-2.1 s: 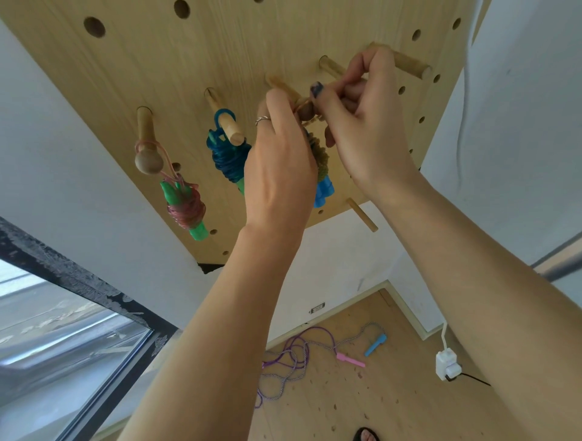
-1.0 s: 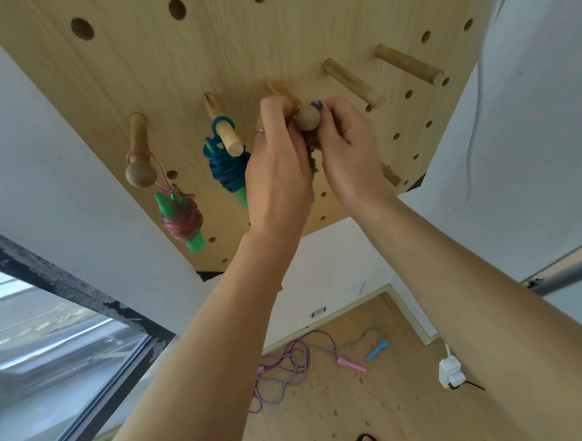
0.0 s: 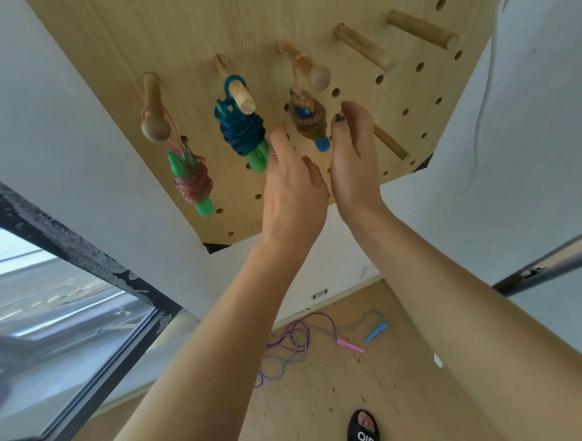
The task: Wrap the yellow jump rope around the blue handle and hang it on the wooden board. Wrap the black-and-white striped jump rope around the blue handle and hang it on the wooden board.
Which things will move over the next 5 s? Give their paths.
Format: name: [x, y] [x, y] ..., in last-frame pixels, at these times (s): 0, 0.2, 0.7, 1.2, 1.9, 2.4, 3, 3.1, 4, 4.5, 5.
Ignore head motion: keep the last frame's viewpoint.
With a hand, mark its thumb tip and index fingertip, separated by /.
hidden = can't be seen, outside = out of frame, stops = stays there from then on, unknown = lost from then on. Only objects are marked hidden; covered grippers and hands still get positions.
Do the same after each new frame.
black-and-white striped jump rope with blue handles: [296, 346] [296, 346] [296, 346] [296, 346] [296, 346] [283, 376] [276, 364] [283, 360] [282, 343] [274, 366] [269, 363]
left hand: [298, 159]/[288, 124] [300, 222]/[298, 194] [271, 303]/[279, 289] [268, 362]/[272, 350] [271, 379]/[275, 370] [280, 388]/[280, 361] [281, 364]/[278, 375] [283, 365]/[276, 376] [278, 344]/[270, 356] [275, 349]/[265, 359] [272, 349]/[267, 361]
right hand: [339, 122]/[340, 105] [332, 182]/[335, 166] [301, 319]/[304, 306] [290, 366]/[288, 357] [298, 375]/[294, 369] [285, 385]/[284, 383] [270, 348]/[275, 352] [285, 341]/[290, 345] [281, 327]/[291, 336] [266, 339]/[275, 344] [265, 342]/[271, 350]

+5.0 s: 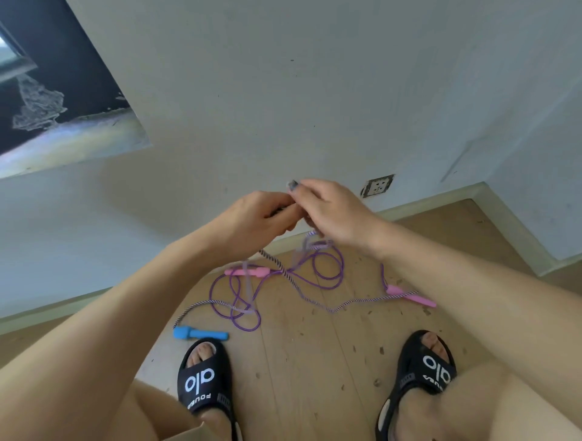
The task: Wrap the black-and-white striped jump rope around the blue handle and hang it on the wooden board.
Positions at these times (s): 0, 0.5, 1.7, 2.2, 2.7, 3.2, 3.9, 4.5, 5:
black-and-white striped jump rope with blue handles: [291, 241] [287, 223] [285, 223] [283, 228] [275, 228] [282, 229] [291, 211] [276, 262] [283, 205]
left hand: [304, 205]/[288, 231] [310, 220]/[299, 238] [284, 228]/[262, 236] [293, 229]/[263, 236] [288, 225]/[264, 234] [293, 228]/[279, 235] [247, 214]/[236, 220] [270, 241]/[260, 246] [271, 236]/[274, 213]
right hand: [287, 184]/[299, 214] [288, 188]/[297, 213] [301, 190]/[329, 208] [293, 202]/[315, 220] [279, 204]/[296, 227] [279, 205]/[291, 233] [333, 196]/[351, 215] [255, 226]/[274, 238] [289, 184]/[286, 189]

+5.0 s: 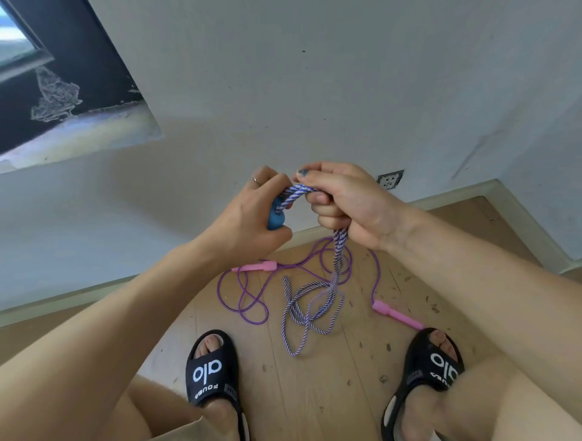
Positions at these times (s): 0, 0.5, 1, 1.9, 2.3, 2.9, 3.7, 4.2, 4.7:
black-and-white striped jump rope with blue handles: [293, 195] [296, 233] [295, 229] [301, 209] [309, 203] [299, 218] [328, 245] [282, 221] [329, 265]
left hand: [280, 228]/[283, 205] [293, 244]/[291, 208] [316, 245]/[297, 191] [272, 215]/[263, 208] [281, 232]/[266, 234] [268, 229]/[265, 229] [288, 260]/[278, 256] [247, 232]/[245, 233] [291, 262]/[291, 253]
right hand: [299, 176]/[297, 181] [291, 187]/[289, 207] [295, 194]/[295, 214] [329, 170]/[331, 201] [341, 143]/[331, 180] [294, 239]/[305, 246] [307, 226]/[323, 233] [289, 247]/[318, 272] [298, 200]/[342, 204]

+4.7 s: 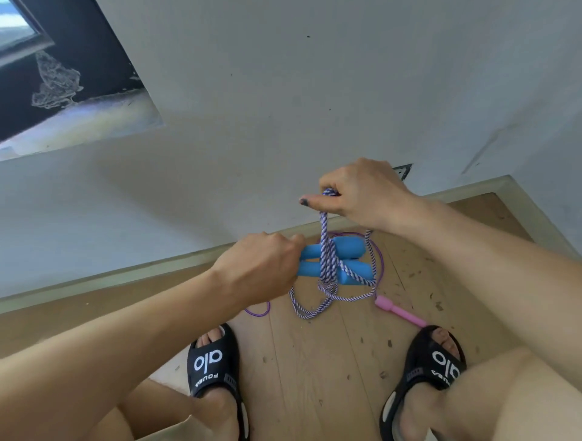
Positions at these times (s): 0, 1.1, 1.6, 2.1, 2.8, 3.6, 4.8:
black-and-white striped jump rope with blue handles: [329, 260] [303, 247] [335, 262] [272, 213] [346, 269] [284, 239] [274, 229]
left hand: [291, 255]/[292, 246] [272, 246]/[269, 238] [295, 270]/[296, 253] [250, 224]/[245, 224] [316, 267]/[307, 259] [259, 237]/[255, 225] [251, 237]/[247, 232]
right hand: [300, 193]/[345, 197] [288, 201]/[336, 203] [301, 224]/[318, 246] [284, 252]/[317, 290] [299, 190]/[346, 204] [283, 229]/[334, 245] [287, 226]/[335, 247]

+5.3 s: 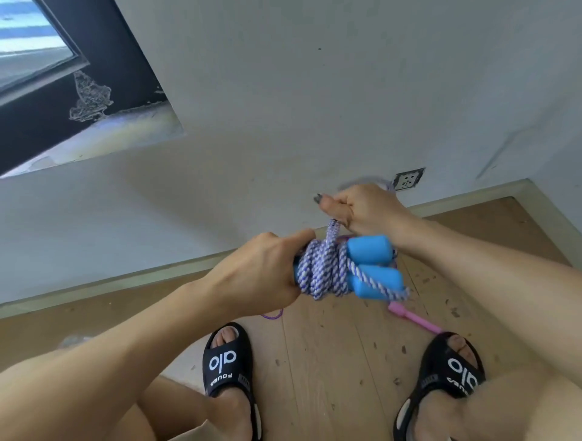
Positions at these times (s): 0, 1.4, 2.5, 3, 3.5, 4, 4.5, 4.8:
black-and-white striped jump rope with blue handles: [331, 268] [289, 207] [305, 246] [304, 241] [296, 229] [298, 222] [304, 235] [305, 235]
left hand: [302, 271]/[304, 260] [284, 236]/[276, 235] [336, 276]/[308, 221] [331, 259]/[304, 222] [312, 227]/[301, 216] [306, 228]/[299, 200] [313, 244]/[301, 216] [316, 244]/[301, 213]
right hand: [312, 202]/[350, 224] [320, 207]/[338, 244] [300, 207]/[320, 223] [304, 198]/[315, 225] [299, 205]/[311, 222] [331, 231]/[315, 212] [322, 223]/[329, 234] [306, 231]/[324, 234]

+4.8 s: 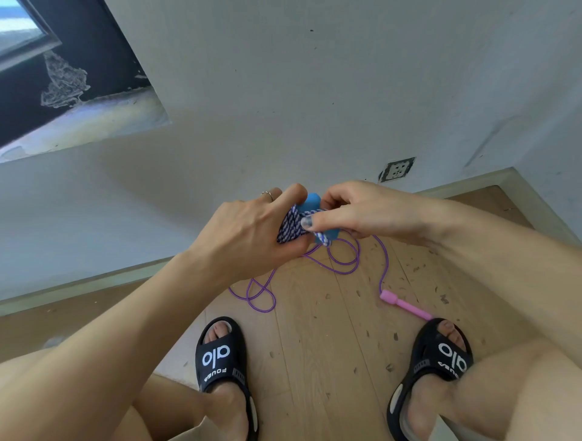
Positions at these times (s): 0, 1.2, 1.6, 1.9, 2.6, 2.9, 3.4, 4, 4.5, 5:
black-and-white striped jump rope with blue handles: [300, 225] [288, 222] [293, 232] [297, 234] [298, 234] [296, 232] [289, 237] [291, 232] [294, 233] [307, 250]
left hand: [312, 234]/[296, 203] [296, 233]/[281, 205] [306, 246]/[295, 211] [309, 246]/[297, 215] [311, 241]/[294, 217] [309, 239]/[292, 216] [302, 236]/[286, 219] [304, 236]/[289, 218] [306, 245]/[291, 216] [322, 266]/[305, 233]
right hand: [301, 221]/[319, 224] [317, 219]/[321, 209] [326, 245]/[329, 226] [326, 242]/[320, 228] [331, 232]/[321, 225] [328, 231]/[324, 225] [329, 232]/[316, 225] [331, 223]/[322, 219] [332, 227]/[317, 224] [322, 219]/[318, 212]

